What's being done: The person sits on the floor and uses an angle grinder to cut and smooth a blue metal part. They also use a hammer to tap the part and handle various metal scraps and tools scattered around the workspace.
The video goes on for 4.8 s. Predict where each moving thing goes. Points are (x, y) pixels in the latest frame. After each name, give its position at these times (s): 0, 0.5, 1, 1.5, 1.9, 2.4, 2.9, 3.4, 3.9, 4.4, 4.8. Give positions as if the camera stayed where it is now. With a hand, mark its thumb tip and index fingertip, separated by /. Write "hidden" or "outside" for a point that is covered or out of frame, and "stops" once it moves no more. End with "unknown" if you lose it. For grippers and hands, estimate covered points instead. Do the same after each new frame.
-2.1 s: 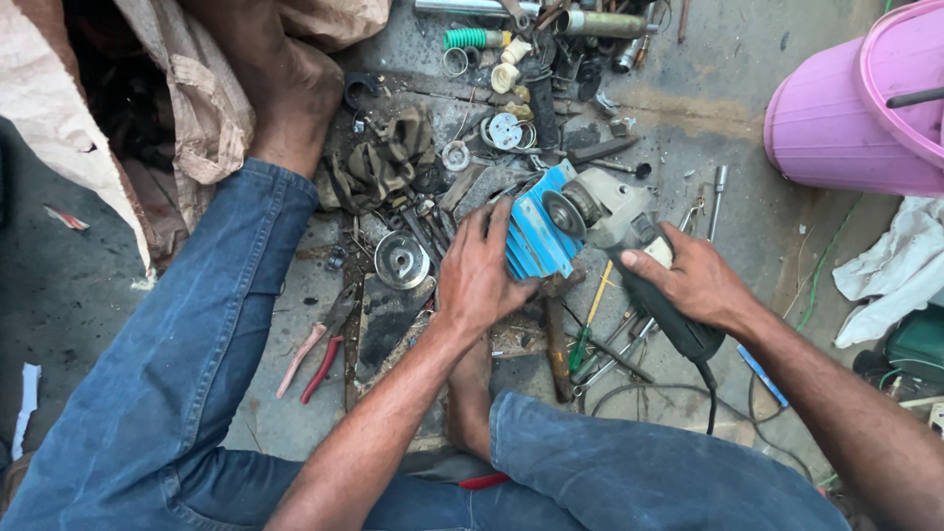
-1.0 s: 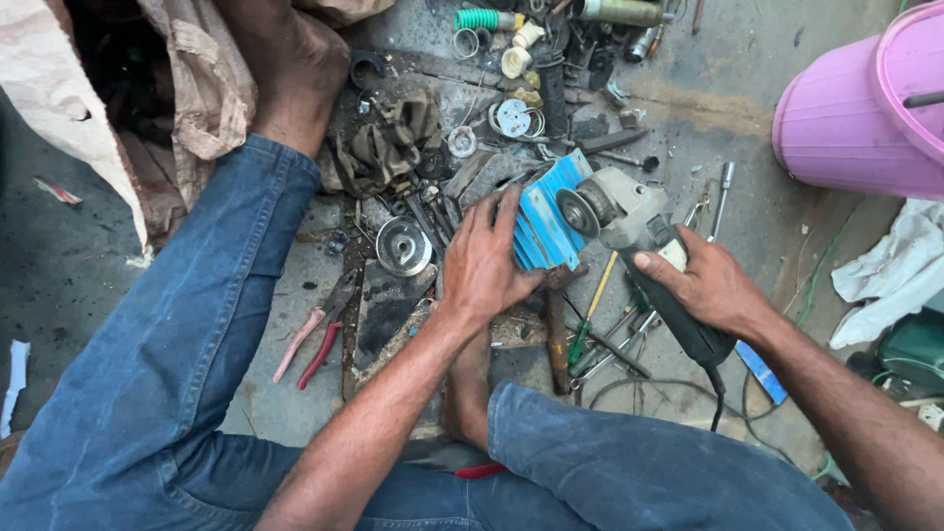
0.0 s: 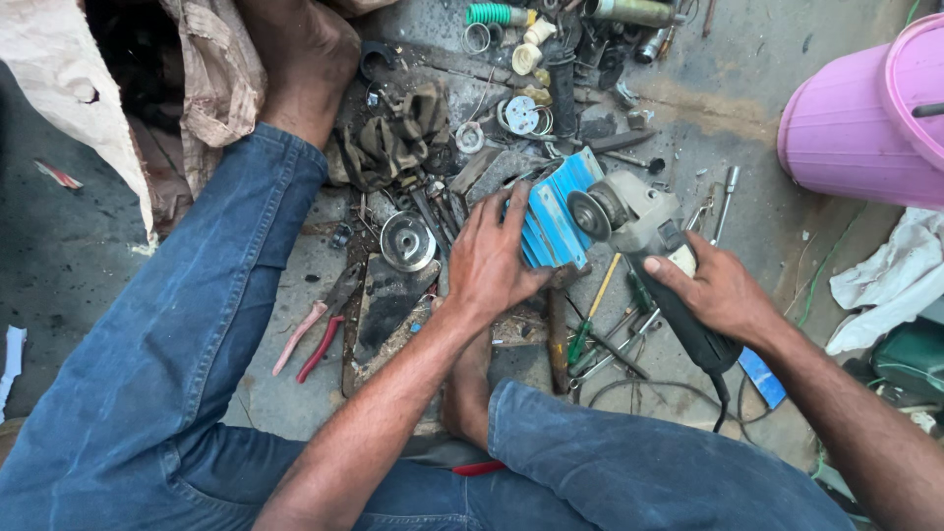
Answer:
right hand: (651, 263)/(681, 236) (653, 267)/(689, 239) (651, 261)/(684, 235) (643, 246)/(662, 232) (648, 252)/(675, 236) (653, 269)/(675, 254) (659, 279)/(694, 250) (656, 274)/(679, 249) (651, 272)/(672, 250) (652, 265)/(682, 242) (653, 268)/(676, 248)

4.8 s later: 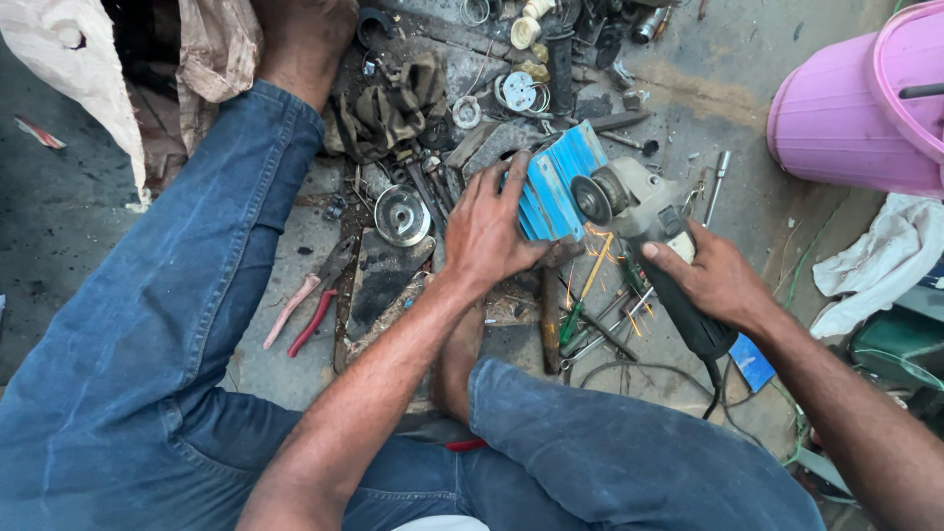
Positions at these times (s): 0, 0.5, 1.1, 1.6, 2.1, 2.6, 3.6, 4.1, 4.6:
angle grinder: (659, 243) (657, 247) (661, 256) (659, 260) (697, 327) (731, 361) (793, 394) (741, 339) (744, 324)
curved blue finned metal casing piece: (543, 202) (541, 204) (545, 205) (545, 206) (550, 205) (531, 210) (472, 203) (480, 179) (490, 151)
left hand: (543, 245)/(519, 151) (542, 247)/(520, 152) (550, 247)/(522, 153) (561, 256)/(523, 156) (544, 250)/(523, 156) (545, 256)/(509, 170) (488, 245)/(467, 180) (543, 253)/(520, 217) (576, 264)/(589, 264)
right hand: (649, 251)/(668, 235) (648, 255)/(662, 240) (649, 263)/(679, 239) (650, 269)/(674, 250) (689, 331)/(701, 310) (760, 379)/(730, 381) (804, 395)/(806, 379) (738, 342)/(745, 338) (749, 327)/(755, 326)

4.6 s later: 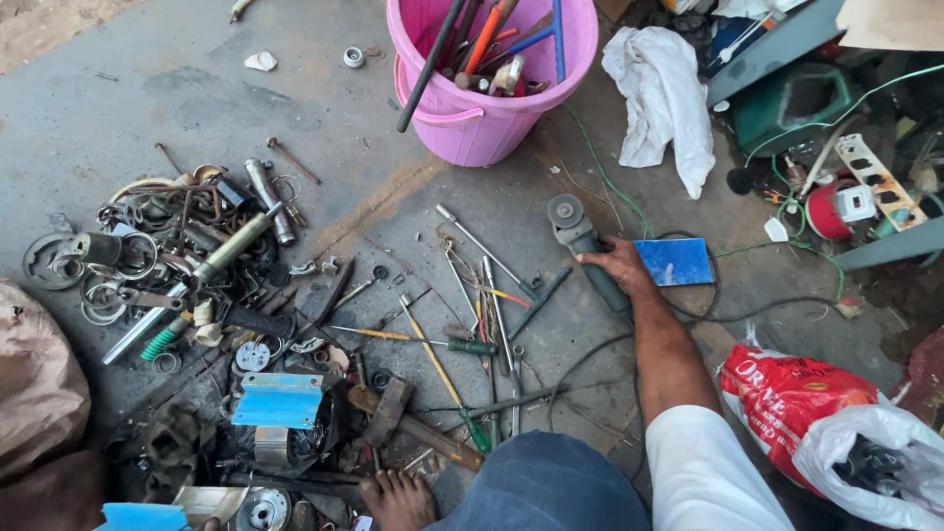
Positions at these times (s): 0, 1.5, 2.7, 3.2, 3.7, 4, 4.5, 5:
angle grinder: (587, 251) hidden hidden outside stops
curved blue finned metal casing piece: (165, 513) outside outside outside outside outside outside outside
left hand: (361, 446)/(381, 422) outside outside outside outside outside outside outside
right hand: (582, 259)/(594, 243) (185, 516)/(88, 514) (218, 472)/(191, 435) outside outside/(53, 512) outside/(58, 512) outside/(81, 485) outside

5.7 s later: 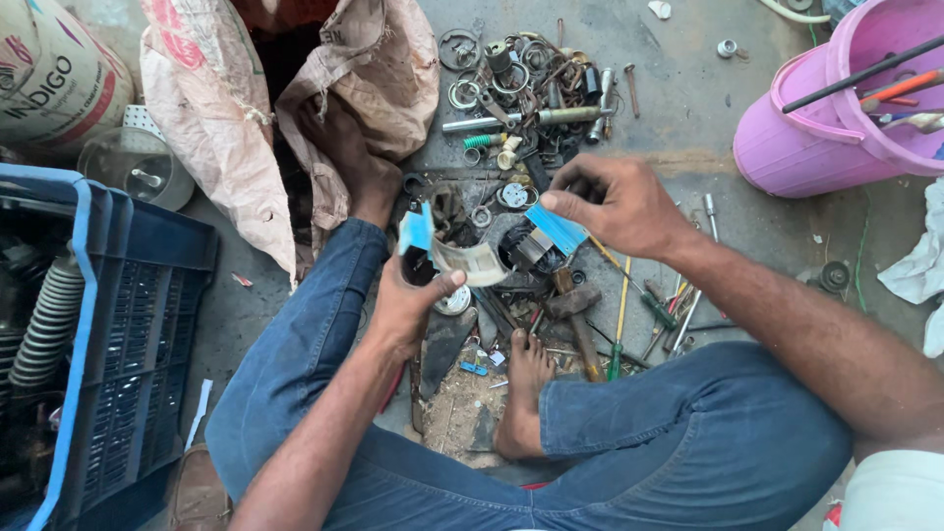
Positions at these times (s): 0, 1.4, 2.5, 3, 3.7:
curved blue finned metal casing piece: (445, 254) (451, 263) (443, 254) (419, 251) (393, 244)
left hand: (464, 278)/(439, 233) (447, 268)/(456, 248) (387, 265)/(395, 249) (401, 256)/(416, 239) (382, 239)/(410, 251)
right hand: (545, 204)/(556, 192) (587, 193)/(598, 187) outside outside outside

